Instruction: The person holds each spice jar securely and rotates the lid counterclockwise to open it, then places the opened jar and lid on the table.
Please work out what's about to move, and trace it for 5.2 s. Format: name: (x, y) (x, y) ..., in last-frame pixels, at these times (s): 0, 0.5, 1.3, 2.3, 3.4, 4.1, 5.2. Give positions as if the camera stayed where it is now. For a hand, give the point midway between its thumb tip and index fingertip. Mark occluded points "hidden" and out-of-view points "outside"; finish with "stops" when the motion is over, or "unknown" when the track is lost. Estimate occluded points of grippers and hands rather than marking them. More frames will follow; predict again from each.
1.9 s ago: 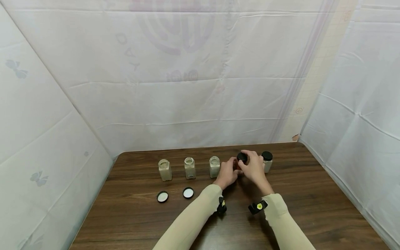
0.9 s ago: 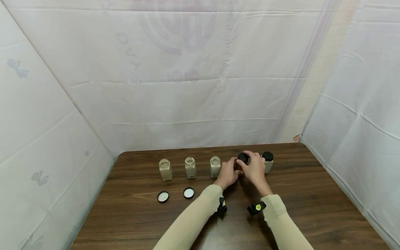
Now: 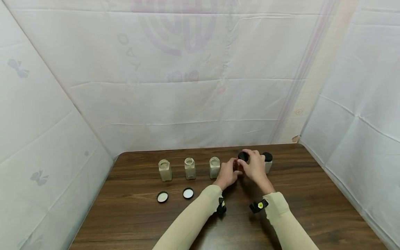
black jar lid with white liner: (243, 156) (243, 156) (249, 156) (252, 163) (253, 170) (245, 183) (240, 189)
right hand: (236, 155) (236, 155) (243, 155) (246, 162) (248, 169) (240, 183) (234, 190)

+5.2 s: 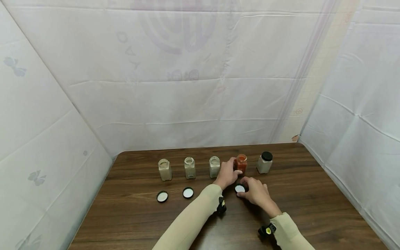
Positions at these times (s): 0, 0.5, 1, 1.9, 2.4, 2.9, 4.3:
left hand: (235, 165) (235, 166) (235, 166) (242, 156) (251, 156) (261, 157) (259, 160)
right hand: (234, 190) (234, 189) (242, 183) (259, 175) (267, 175) (275, 171) (268, 157)

